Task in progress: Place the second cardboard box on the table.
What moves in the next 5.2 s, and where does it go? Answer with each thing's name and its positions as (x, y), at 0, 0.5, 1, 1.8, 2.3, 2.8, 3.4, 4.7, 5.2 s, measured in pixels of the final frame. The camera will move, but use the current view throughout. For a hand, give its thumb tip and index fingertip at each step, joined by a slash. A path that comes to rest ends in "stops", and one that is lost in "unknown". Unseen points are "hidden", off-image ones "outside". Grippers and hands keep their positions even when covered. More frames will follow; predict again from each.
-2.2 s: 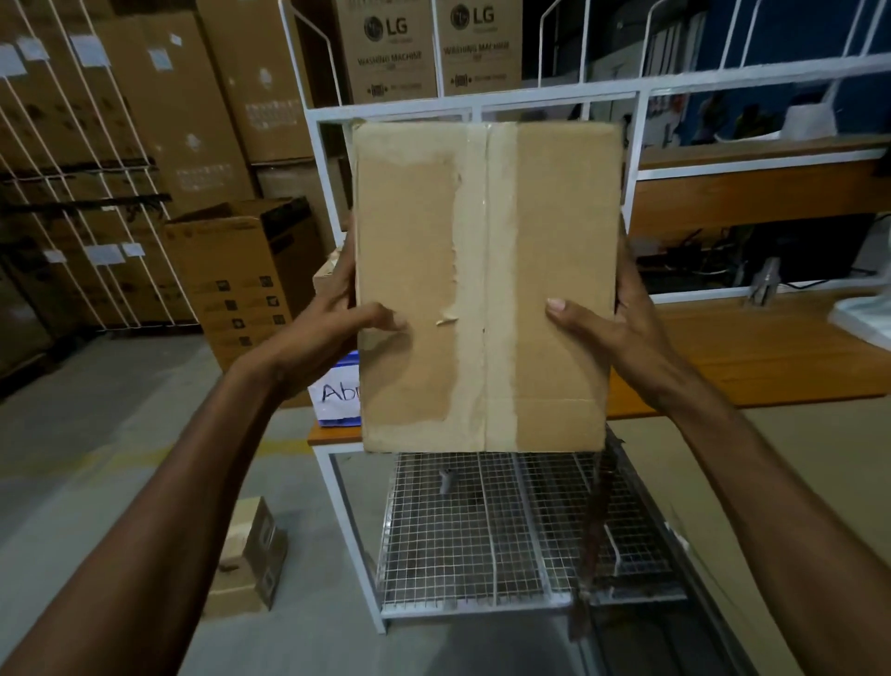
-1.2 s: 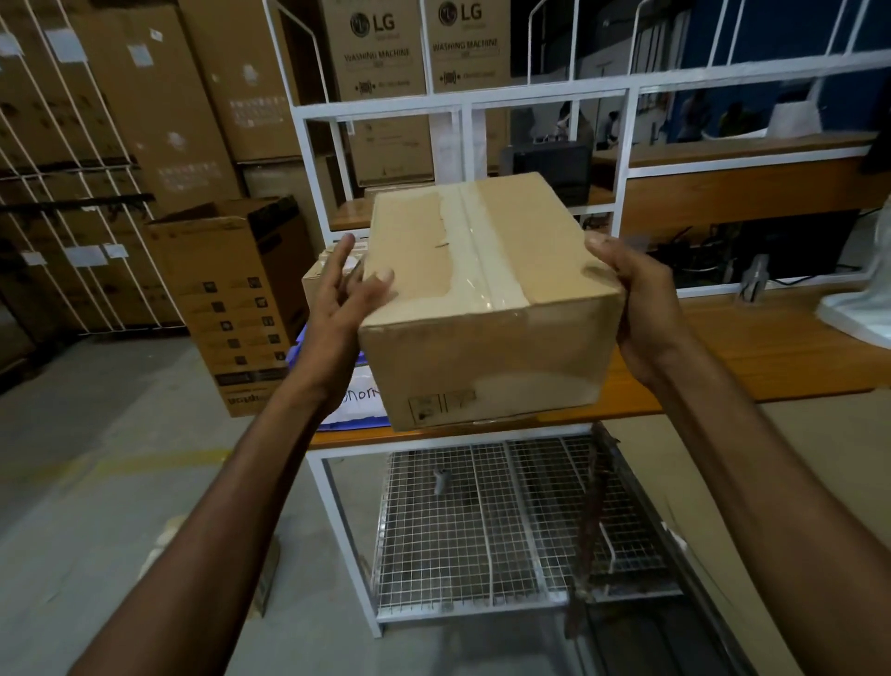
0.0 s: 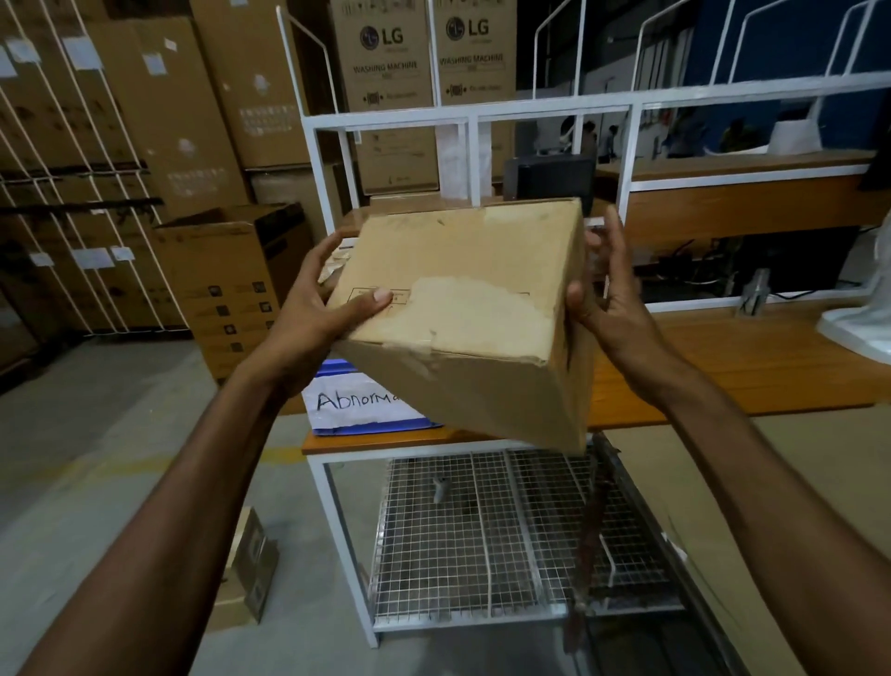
PICO cardboard box with intact white labels: (466, 318) (473, 370) (453, 358) (477, 325) (466, 336) (465, 380) (481, 358) (516, 323) (556, 346)
left hand: (392, 300)/(352, 233) (361, 230)/(349, 262) (417, 277)/(373, 249) (446, 358)/(396, 254) (407, 284)/(400, 280) (407, 272)/(429, 281) (420, 258)/(451, 286) (496, 327)/(490, 252) (537, 378)/(558, 287)
right hand: (566, 280)/(595, 209) (494, 296)/(543, 269) (495, 336)/(528, 258) (501, 323)/(551, 251) (523, 315)/(517, 273) (506, 340)/(513, 286) (523, 271)/(540, 268) (538, 334)/(608, 228) (584, 387)/(635, 323)

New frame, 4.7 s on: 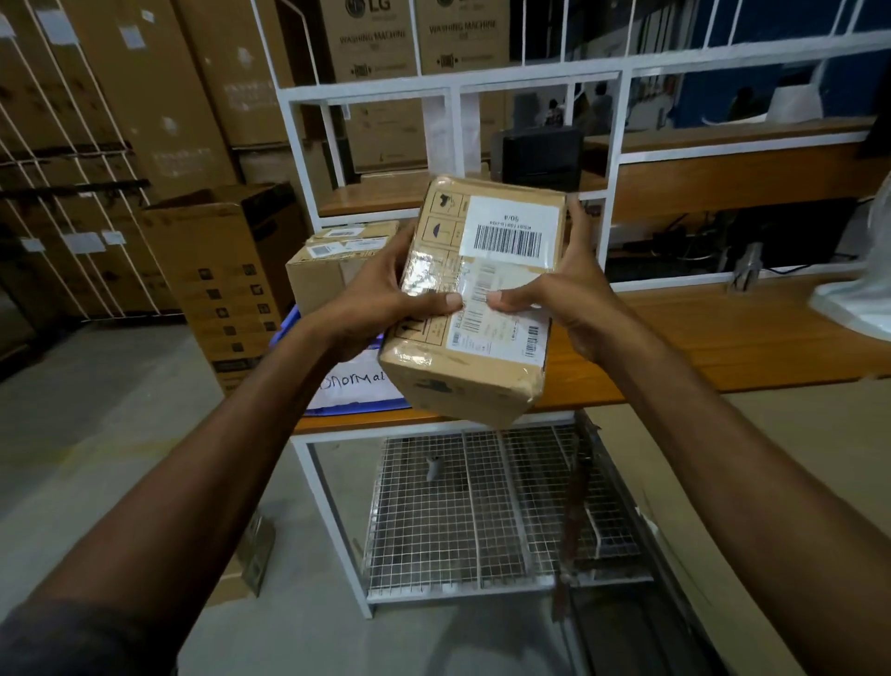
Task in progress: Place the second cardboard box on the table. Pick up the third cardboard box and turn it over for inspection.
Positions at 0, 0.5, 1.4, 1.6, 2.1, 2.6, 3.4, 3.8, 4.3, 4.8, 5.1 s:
PICO cardboard box with intact white labels: (476, 300) (515, 327) (489, 368) (505, 372) (527, 303) (492, 243) (474, 251) stops
left hand: (454, 304)/(448, 226) (501, 356)/(522, 262) (474, 387)/(421, 352) (473, 388)/(425, 342) (480, 323)/(459, 270) (464, 268)/(444, 230) (450, 264)/(434, 234) (448, 261)/(434, 232) (434, 262)/(420, 218) (297, 301)/(289, 288) (161, 360)/(154, 349)
right hand: (498, 311)/(572, 200) (547, 364)/(604, 299) (530, 392)/(564, 392) (528, 395)/(575, 344) (556, 327)/(583, 270) (524, 267)/(542, 220) (504, 264)/(518, 225) (501, 264)/(514, 224) (499, 258)/(517, 217) (336, 309)/(342, 307) (204, 364)/(211, 357)

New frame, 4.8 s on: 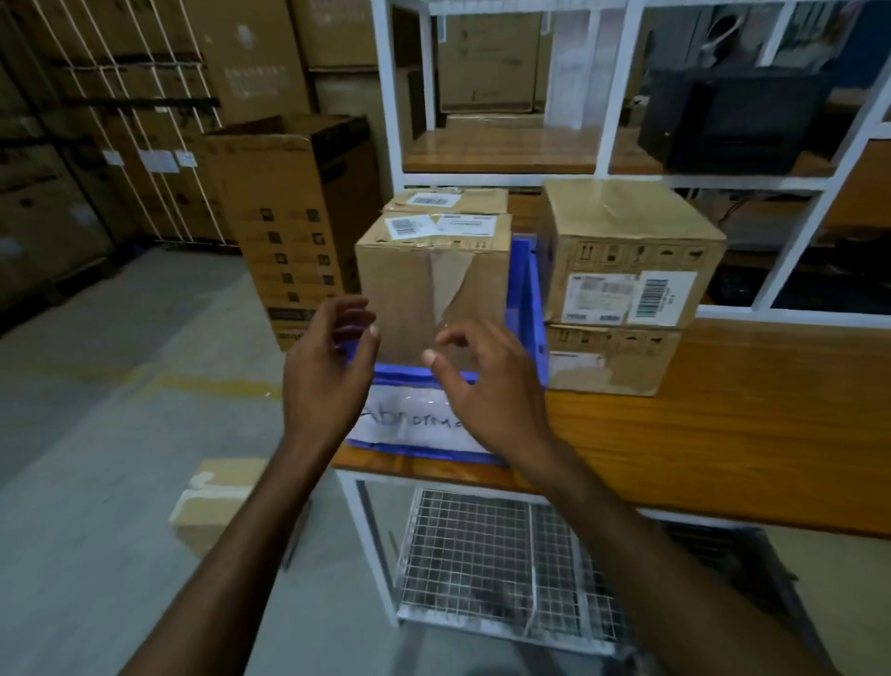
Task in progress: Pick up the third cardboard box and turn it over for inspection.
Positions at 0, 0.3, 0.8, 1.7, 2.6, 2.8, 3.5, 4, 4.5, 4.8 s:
PICO cardboard box with torn label: (217, 503) (217, 503) (217, 503) (217, 503) (196, 486) (156, 468) outside outside outside outside
left hand: (362, 332)/(352, 309) (154, 398)/(145, 379) (33, 418)/(19, 407) (180, 484)/(164, 498) (198, 493)/(168, 505) (123, 472)/(118, 492) outside outside outside outside
right hand: (422, 355)/(432, 351) (214, 416)/(226, 403) (112, 412)/(123, 387) (216, 460)/(218, 443) (232, 481)/(250, 454) (188, 453)/(218, 436) (40, 336)/(101, 320) outside/(11, 274) outside outside/(72, 249)

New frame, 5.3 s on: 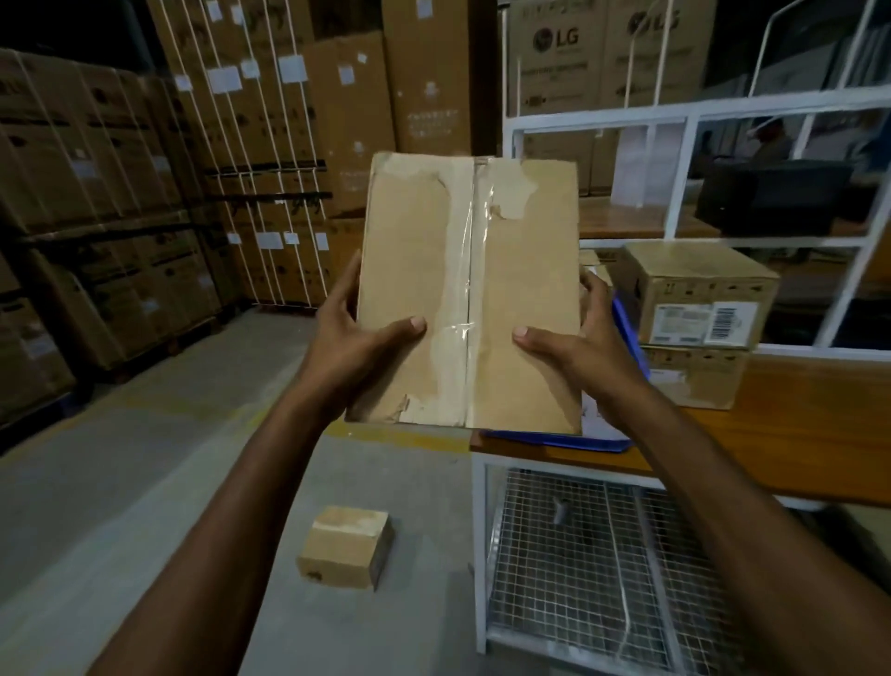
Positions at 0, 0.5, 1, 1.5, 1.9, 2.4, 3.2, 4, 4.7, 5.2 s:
PICO cardboard box with torn label: (469, 294) (646, 320) (755, 375) (828, 393) outside outside outside outside outside outside
left hand: (424, 325)/(371, 254) (590, 389)/(509, 262) (645, 379)/(609, 310) (713, 382)/(647, 282) (849, 442)/(777, 269) outside/(810, 223) outside/(766, 255) (890, 380)/(780, 249) outside outside/(871, 209)
right hand: (520, 330)/(572, 271) (690, 378)/(734, 288) (827, 355)/(814, 265) outside outside outside outside outside outside outside

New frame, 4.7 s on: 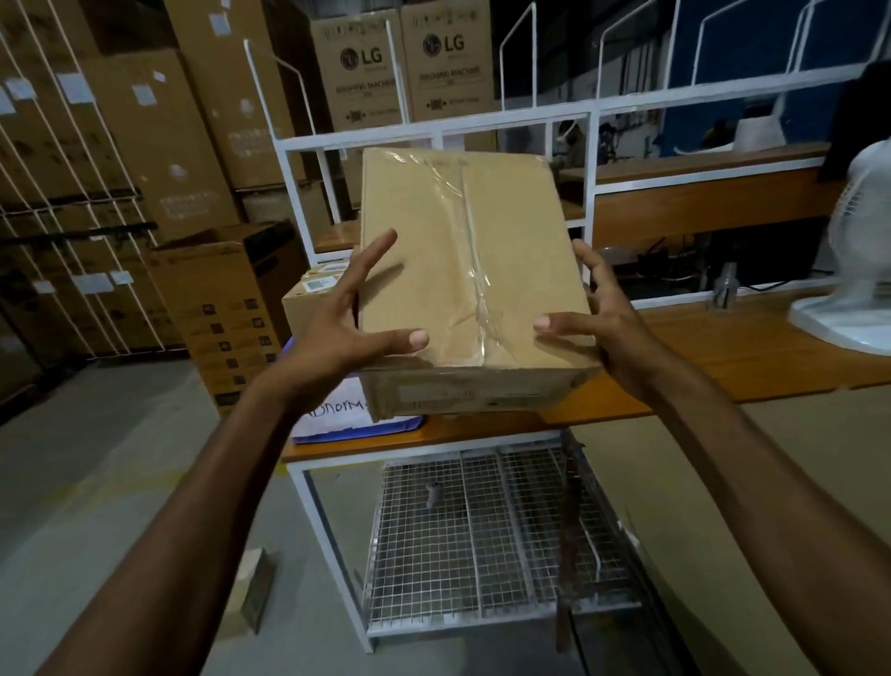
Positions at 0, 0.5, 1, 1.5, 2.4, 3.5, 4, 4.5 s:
PICO cardboard box with torn label: (473, 279) (464, 325) (473, 321) (482, 311) (479, 306) (488, 319) (476, 328) (490, 323)
left hand: (426, 350)/(400, 241) (399, 284)/(366, 218) (422, 304)/(376, 264) (364, 258)/(393, 262) (476, 310)/(433, 284) (470, 342)/(420, 275) (383, 248)/(434, 265) (443, 327)/(425, 290)
right hand: (534, 340)/(569, 242) (523, 303)/(545, 254) (512, 341)/(553, 253) (510, 340)/(571, 262) (532, 292)/(520, 299) (493, 349)/(541, 281) (495, 372)/(535, 309) (526, 292)/(535, 288)

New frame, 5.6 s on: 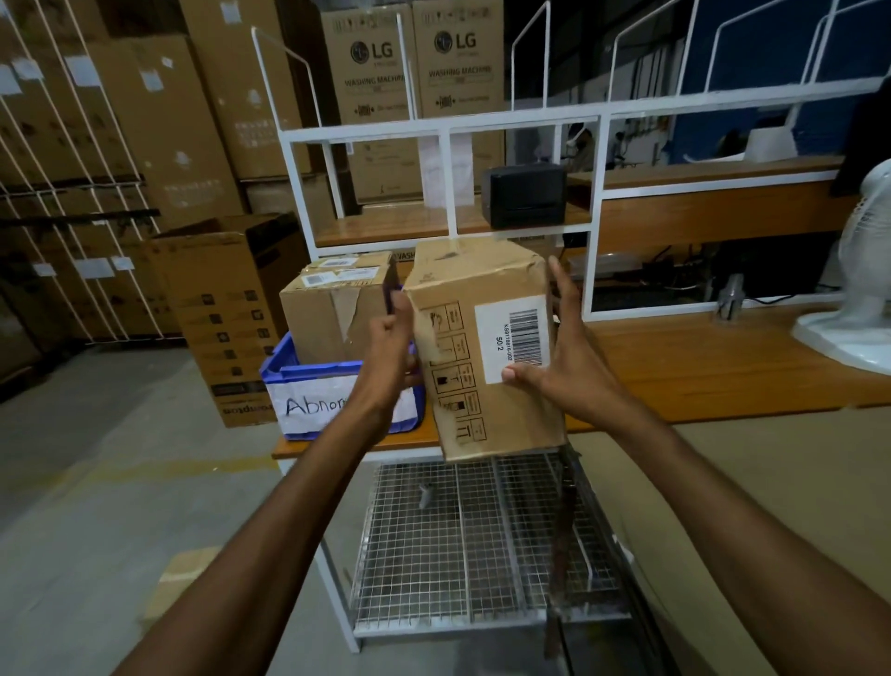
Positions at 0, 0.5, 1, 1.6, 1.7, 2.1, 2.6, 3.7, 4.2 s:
PICO cardboard box with torn label: (484, 348) (485, 290) (488, 308) (492, 327) (482, 312) (497, 283) (485, 287) (475, 280) (479, 302)
left hand: (415, 297)/(432, 311) (454, 350)/(422, 313) (460, 354)/(422, 305) (448, 292)/(430, 284) (432, 270)/(421, 281) (472, 333)/(438, 306) (453, 346)/(434, 300) (463, 301)/(440, 267) (466, 327)/(459, 272)
right hand: (503, 380)/(545, 268) (514, 323)/(557, 269) (513, 367)/(548, 306) (518, 389)/(558, 288) (523, 388)/(558, 285) (527, 317)/(539, 288) (497, 327)/(551, 264) (503, 225)/(538, 235) (501, 309)/(547, 219)

